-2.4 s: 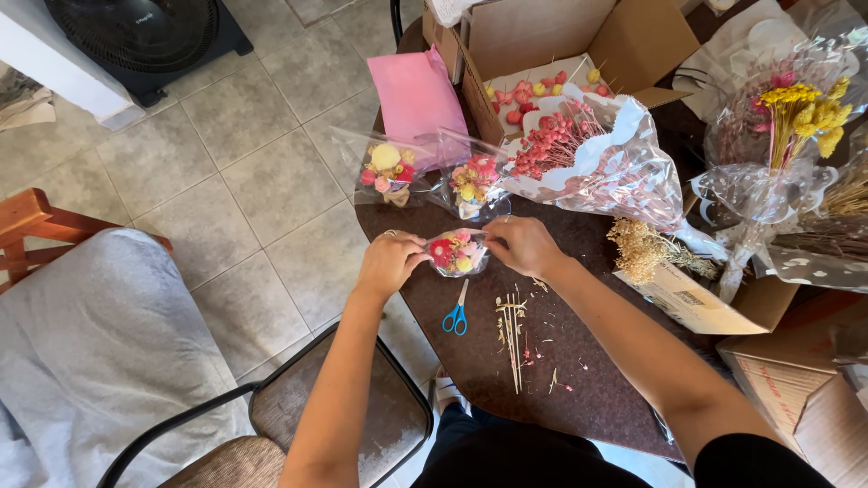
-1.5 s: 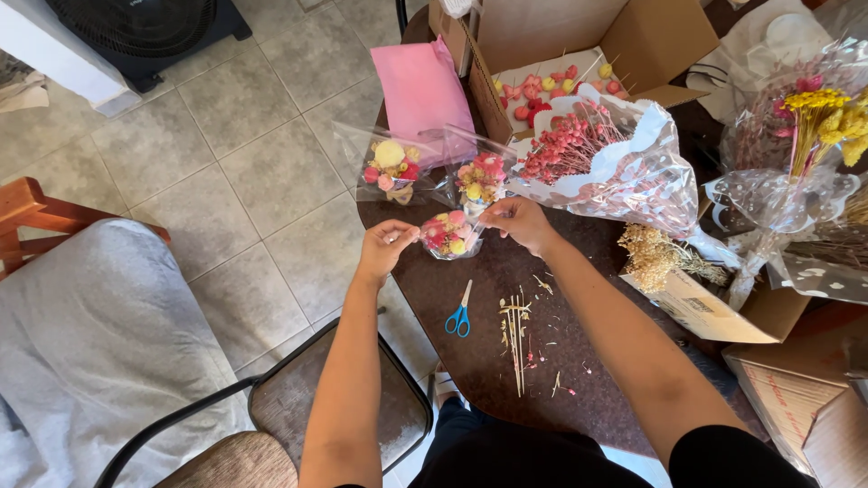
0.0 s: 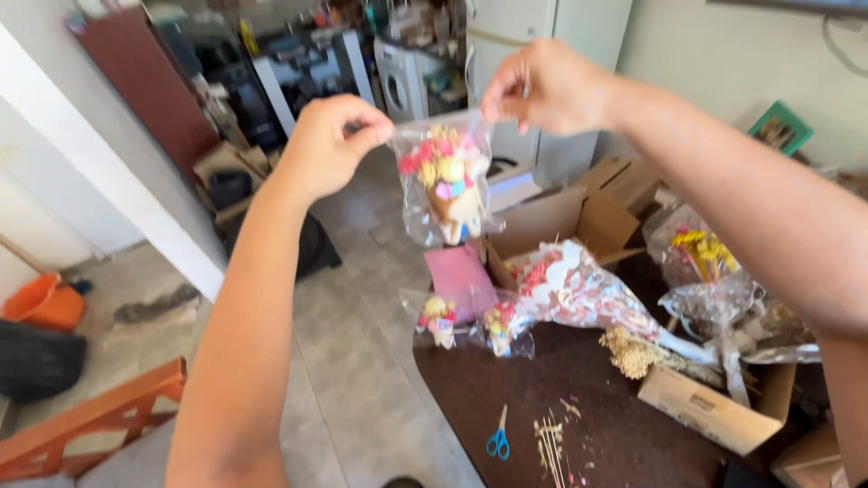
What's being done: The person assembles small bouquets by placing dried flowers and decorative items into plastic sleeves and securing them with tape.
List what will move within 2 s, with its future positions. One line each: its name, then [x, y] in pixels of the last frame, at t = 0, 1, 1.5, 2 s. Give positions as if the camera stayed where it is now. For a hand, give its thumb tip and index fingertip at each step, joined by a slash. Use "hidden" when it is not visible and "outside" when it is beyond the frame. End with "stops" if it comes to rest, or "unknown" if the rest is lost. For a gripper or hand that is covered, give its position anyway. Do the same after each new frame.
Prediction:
small dried-flower bouquet in clear bag: [445, 183] [441, 187] [462, 356] [467, 355]
left hand: [390, 127]/[391, 133] [391, 143]/[396, 147] [438, 351]/[437, 350] [443, 352]/[443, 349]
right hand: [493, 112]/[489, 119] [485, 131]/[483, 134] [485, 347]/[487, 347] [488, 347]/[489, 347]

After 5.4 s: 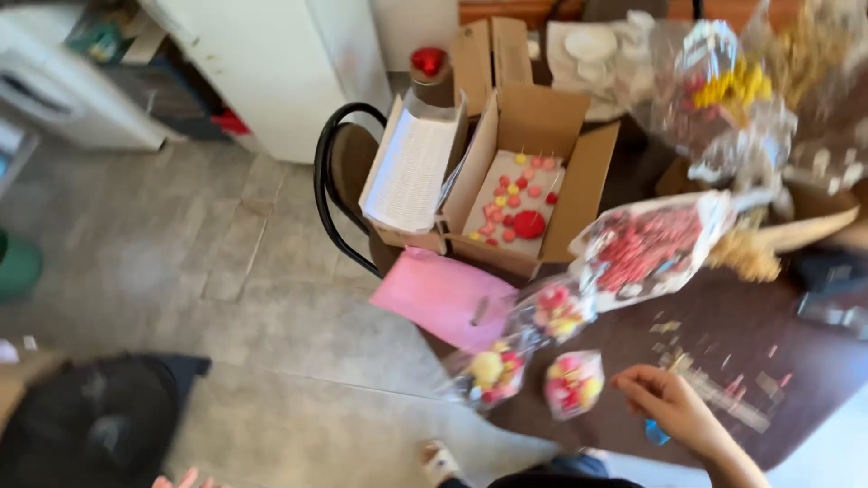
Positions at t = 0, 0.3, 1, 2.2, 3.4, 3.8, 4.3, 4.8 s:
clear sheet protector with printed sheets: [411, 165] [411, 165] [411, 173] [393, 154] [407, 90] [411, 103] [397, 150] [402, 203]
right hand: [620, 387]/[612, 392] [559, 422]/[555, 431] [411, 243]/[408, 246] [412, 196]/[418, 204] [507, 113]/[542, 111] [497, 124]/[501, 130] [420, 172]/[408, 174] [354, 150]/[365, 134]

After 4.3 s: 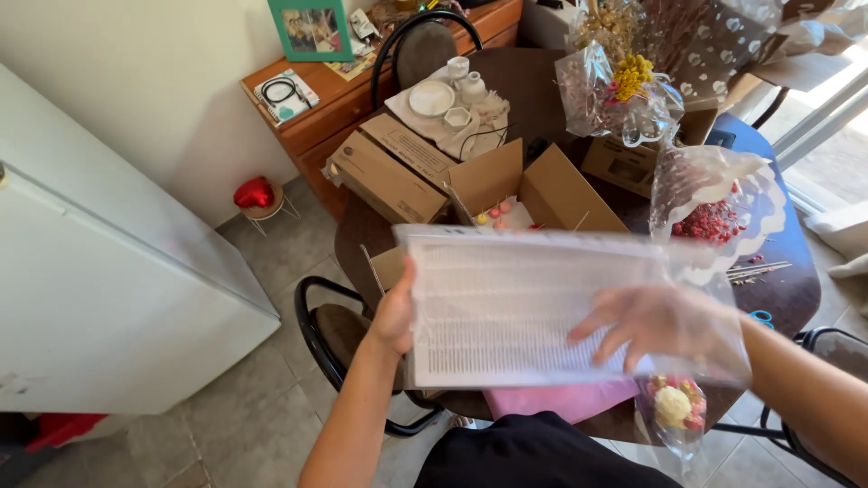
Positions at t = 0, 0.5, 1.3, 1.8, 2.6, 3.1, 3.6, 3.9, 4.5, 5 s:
clear sheet protector with printed sheets: [556, 306] [577, 347] [463, 295] [458, 288] stops
small adhesive label strip: hidden hidden [584, 267] [564, 302] [783, 439] hidden hidden hidden hidden hidden
left hand: [413, 251]/[454, 259] [454, 267]/[484, 291] [369, 278]/[373, 278] [536, 315]/[534, 290] [770, 438]/[790, 427] outside [834, 455]/[861, 442] [826, 450]/[855, 436] [822, 445]/[849, 430] [824, 443]/[849, 429]
right hand: [620, 308]/[598, 319] [463, 340]/[459, 315] [577, 265]/[580, 259] [582, 297]/[593, 286] [774, 433]/[801, 442] [865, 485]/outside [848, 456]/[859, 454] [831, 449]/[845, 449] [822, 443]/[836, 443] [821, 441]/[838, 444]

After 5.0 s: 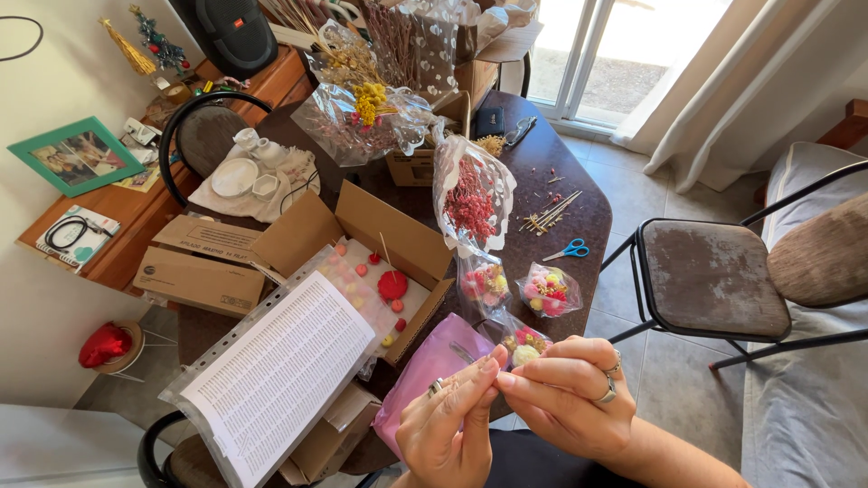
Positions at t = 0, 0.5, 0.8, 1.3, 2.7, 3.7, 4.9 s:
left hand: [488, 387]/[494, 366] [488, 388]/[494, 368] [491, 389]/[495, 369] [511, 387]/[518, 369] [542, 384]/[551, 365] [536, 383]/[545, 367] [536, 391]/[546, 376]
right hand: [505, 378]/[506, 377] [504, 378]/[507, 379] [505, 379]/[507, 380] [522, 375]/[529, 378] [552, 378]/[561, 377] [548, 378]/[555, 377] [549, 390]/[558, 386]

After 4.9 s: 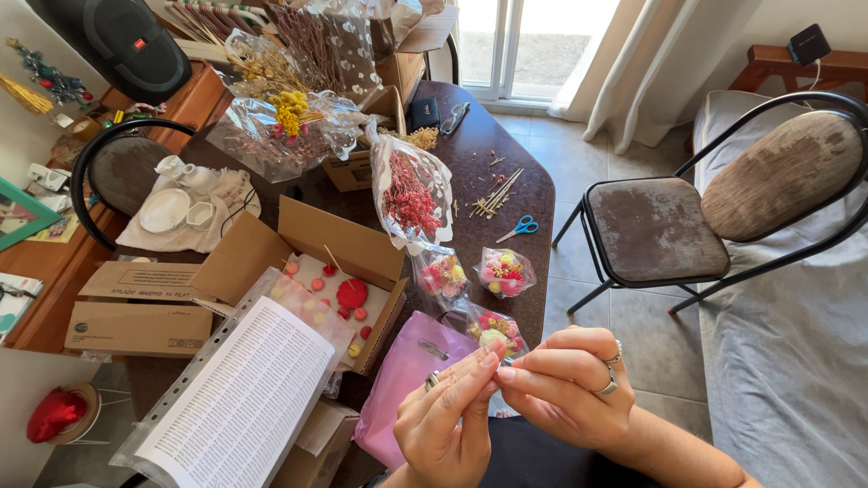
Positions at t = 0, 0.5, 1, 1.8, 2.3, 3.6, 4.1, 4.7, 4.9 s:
left hand: [485, 379]/[492, 363] [486, 379]/[492, 359] [487, 372]/[490, 352] [489, 369]/[490, 351] [494, 371]/[495, 353] [480, 349]/[459, 333] [481, 350]/[465, 337] stops
right hand: [500, 374]/[506, 369] [499, 374]/[507, 371] [498, 367]/[490, 360] [496, 365]/[492, 361] [495, 357]/[501, 365] [493, 345]/[490, 344] [494, 346]/[492, 345] stops

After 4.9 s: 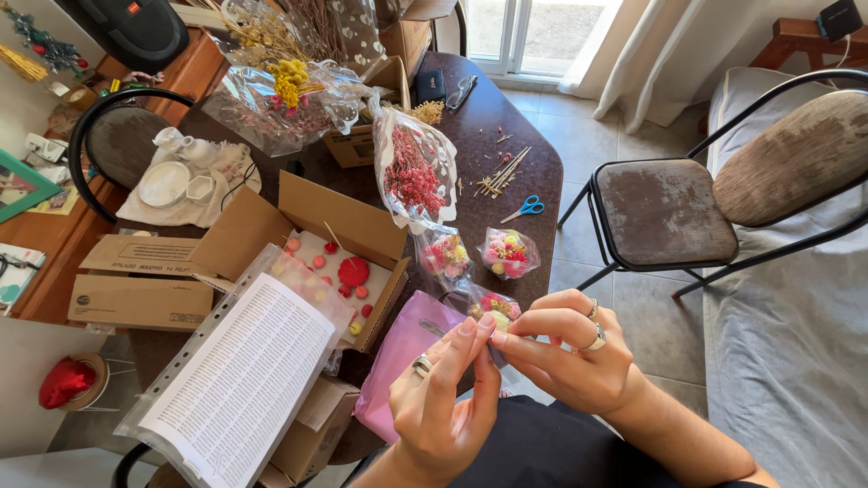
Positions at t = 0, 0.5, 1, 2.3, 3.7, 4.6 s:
small adhesive label strip: [494, 350] [495, 350] [496, 350] [490, 333] [485, 326] [439, 307]
left hand: [485, 338]/[471, 327] [486, 339]/[471, 326] [490, 337]/[476, 324] [487, 327]/[478, 309] [481, 326]/[464, 296] [420, 302]/[402, 286]
right hand: [499, 341]/[496, 335] [498, 331]/[501, 332] [497, 335]/[499, 335] [492, 326]/[491, 322] [491, 322]/[494, 329] [572, 247]/[569, 251]

